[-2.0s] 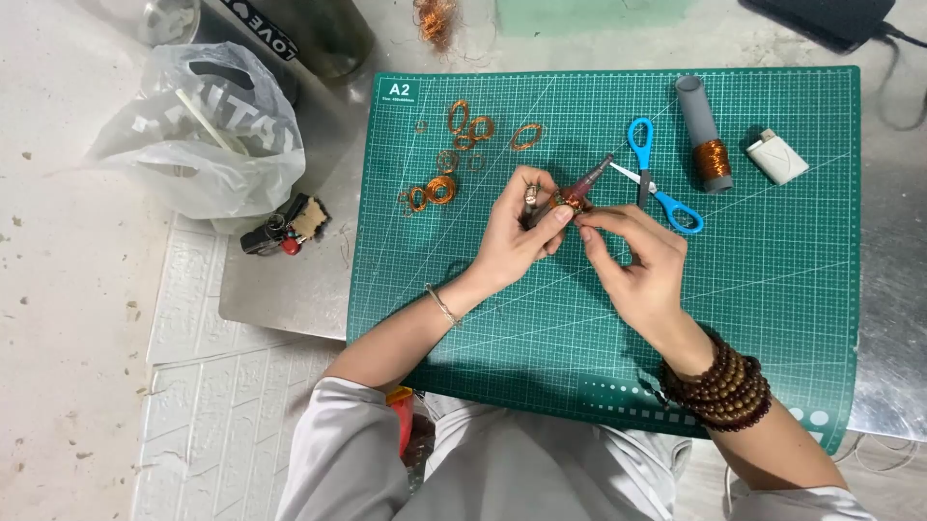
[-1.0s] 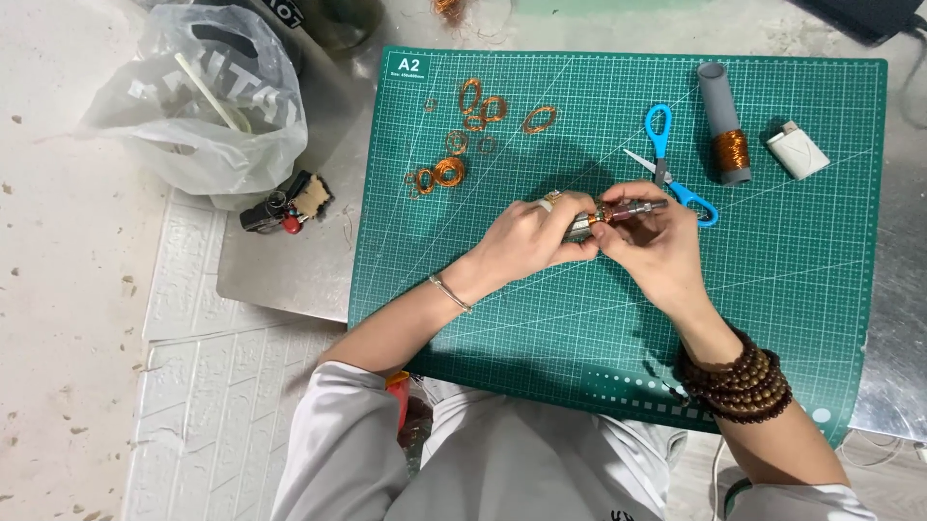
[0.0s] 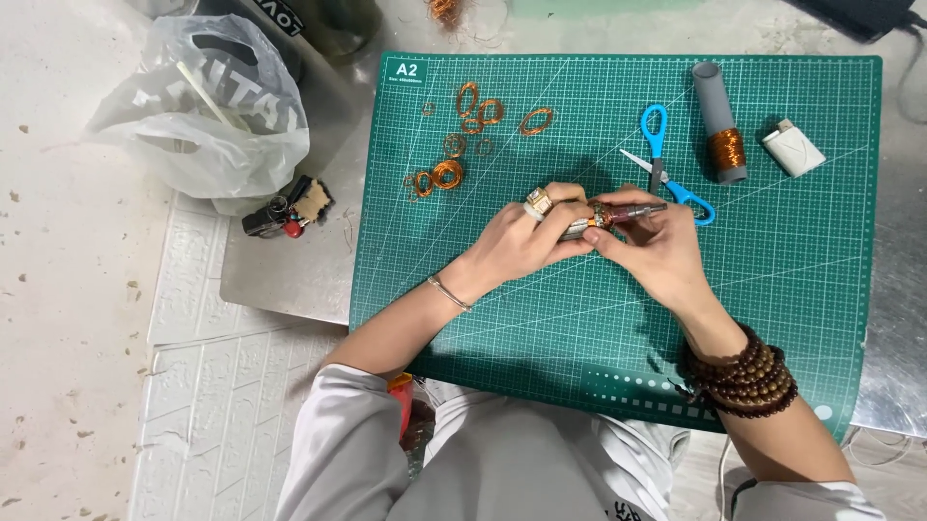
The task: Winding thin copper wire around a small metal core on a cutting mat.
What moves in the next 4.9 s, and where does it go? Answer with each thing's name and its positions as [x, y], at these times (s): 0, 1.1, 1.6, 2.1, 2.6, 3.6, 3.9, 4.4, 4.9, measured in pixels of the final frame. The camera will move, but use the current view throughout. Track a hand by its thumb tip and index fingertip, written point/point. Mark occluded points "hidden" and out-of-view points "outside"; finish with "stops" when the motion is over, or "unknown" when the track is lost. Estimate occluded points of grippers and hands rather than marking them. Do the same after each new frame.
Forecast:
copper-wound metal motor armature: [600, 217] [602, 208] [615, 197] [606, 206] [602, 211] [598, 190] stops
left hand: [596, 241]/[587, 215] [604, 232]/[590, 198] [590, 216]/[604, 194] [592, 208]/[595, 199] [586, 217]/[602, 189] [584, 197]/[604, 175] [594, 209]/[606, 174] [587, 200]/[605, 173] [590, 202]/[608, 176]
right hand: [589, 239]/[590, 210] [592, 222]/[595, 196] [598, 206]/[604, 187] [592, 219]/[597, 195] [591, 225]/[590, 199] [605, 209]/[605, 215] stops

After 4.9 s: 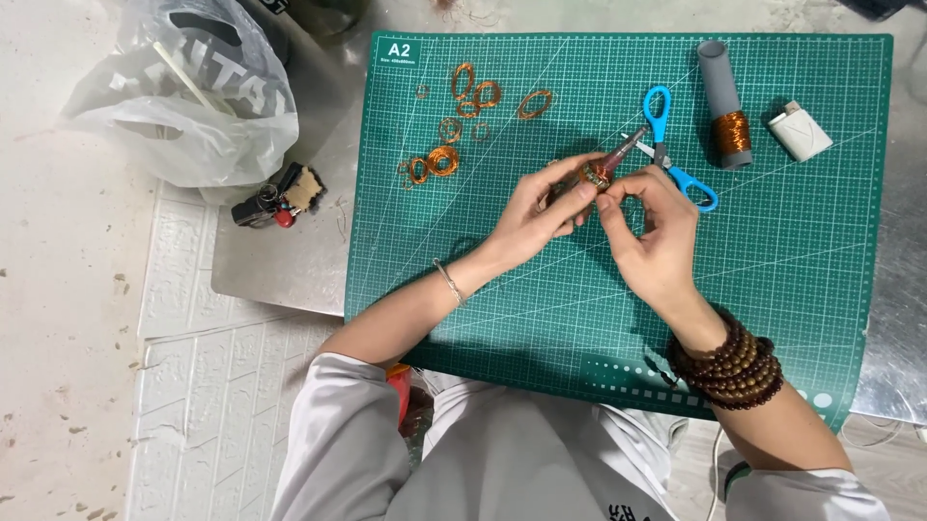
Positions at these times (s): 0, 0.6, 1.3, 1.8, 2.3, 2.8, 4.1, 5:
copper-wound metal motor armature: [592, 175] [594, 173] [593, 173] [593, 173] [592, 173] [595, 179] [592, 176] [575, 164]
left hand: [589, 190]/[608, 163] [585, 185]/[599, 152] [590, 187]/[606, 154] [594, 186]/[606, 156] [587, 187]/[589, 148] [583, 186]/[588, 171] [587, 190]/[585, 182] [570, 179]/[564, 165]
right hand: [605, 196]/[603, 200] [606, 189]/[603, 194] [608, 193]/[605, 200] [604, 189]/[607, 186] [604, 193]/[603, 186] [600, 198]/[602, 187] [603, 194]/[604, 199] [615, 189]/[621, 164]

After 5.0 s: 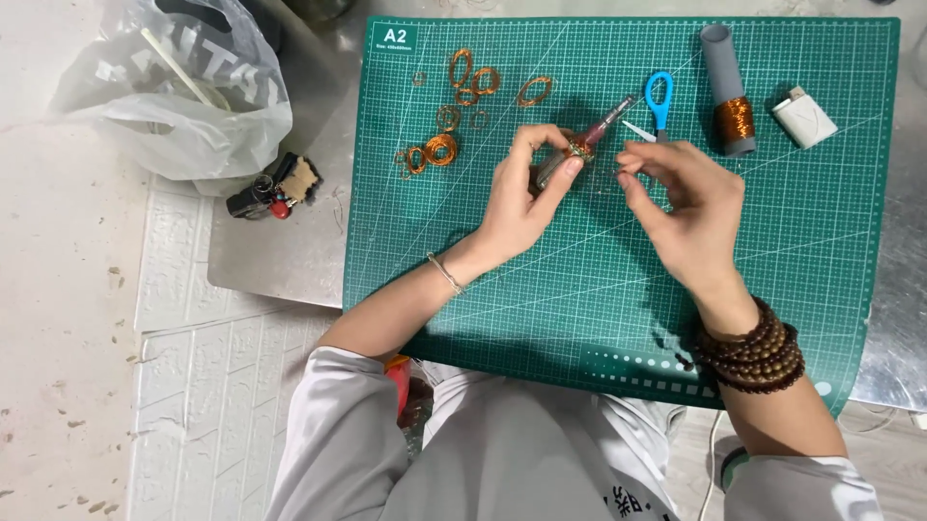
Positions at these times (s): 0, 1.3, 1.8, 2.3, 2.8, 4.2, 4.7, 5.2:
copper-wound metal motor armature: [577, 149] [578, 151] [556, 134] [547, 134] [543, 131] [575, 147] [586, 160] [589, 162]
thin copper wire strand: [605, 177] [591, 184] [592, 174] [582, 219] [554, 220] [581, 184] [590, 188] [599, 185]
left hand: [571, 165]/[565, 150] [568, 159]/[583, 122] [546, 141]/[562, 105] [533, 132]/[554, 102] [530, 124]/[552, 101] [564, 154]/[582, 120] [572, 167]/[592, 135] [587, 183]/[603, 142]
right hand: [618, 175]/[624, 149] [597, 182]/[599, 181] [618, 189]/[603, 189] [589, 203]/[577, 200] [594, 194]/[593, 189] [597, 183]/[601, 153] [597, 180]/[595, 194] [602, 182]/[599, 196]

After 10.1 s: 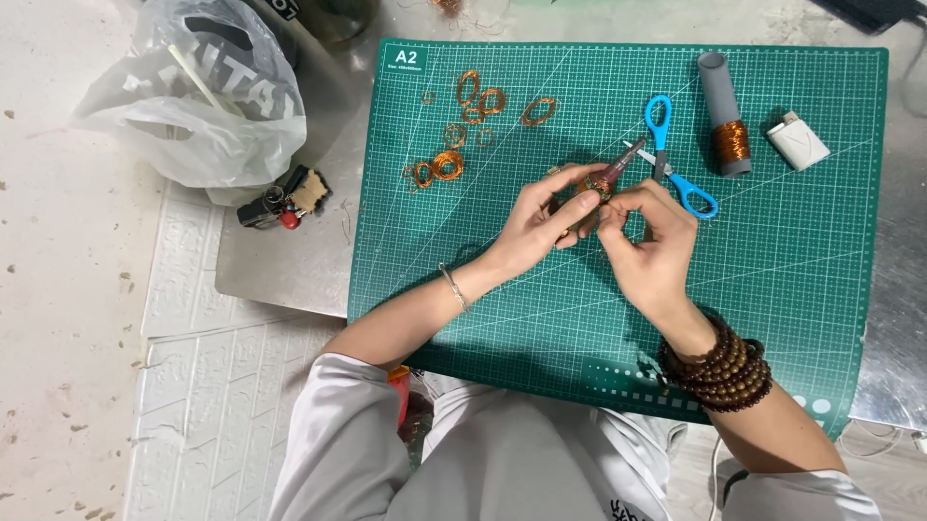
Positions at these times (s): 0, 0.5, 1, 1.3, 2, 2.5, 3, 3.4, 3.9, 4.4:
left hand: [595, 194]/[613, 167] [581, 182]/[608, 170] [599, 208]/[612, 174] [599, 199]/[613, 166] [584, 191]/[611, 175] [595, 203]/[614, 169] [584, 190]/[610, 169] [576, 186]/[605, 174] stops

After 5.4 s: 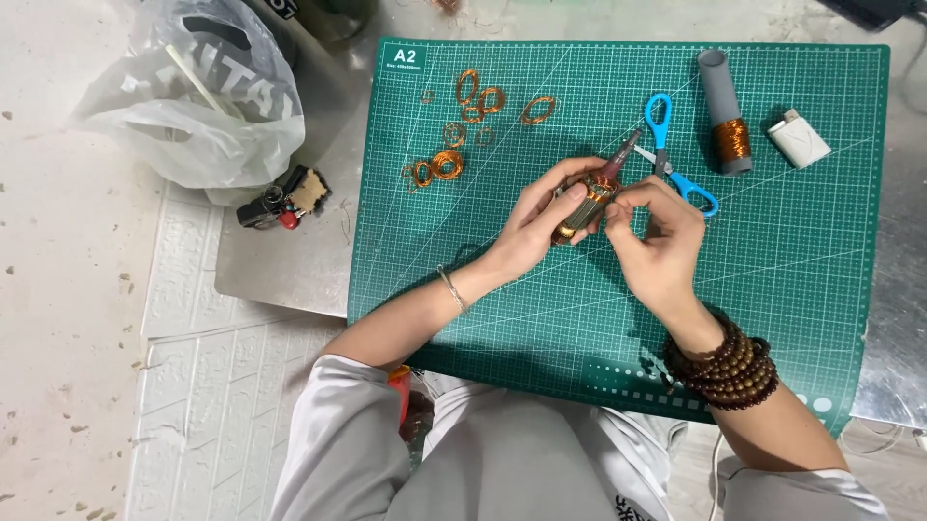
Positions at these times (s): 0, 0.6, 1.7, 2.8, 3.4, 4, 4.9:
copper-wound metal motor armature: [595, 192] [590, 176] [598, 185] [596, 192] [592, 180] [574, 172] [552, 165]
thin copper wire strand: [611, 205] [615, 207] [609, 207] [602, 212] [604, 201] [589, 214] [587, 218]
left hand: [578, 192]/[606, 170] [572, 176]/[598, 146] [594, 210]/[608, 172] [586, 195]/[609, 172] [590, 203]/[606, 166] [578, 183]/[598, 155] [570, 176]/[576, 158]
right hand: [612, 203]/[608, 213] [617, 204]/[615, 216] [612, 205]/[606, 215] [604, 207]/[600, 220] [612, 200]/[603, 201] [596, 214]/[590, 213] [563, 257]/[587, 178]

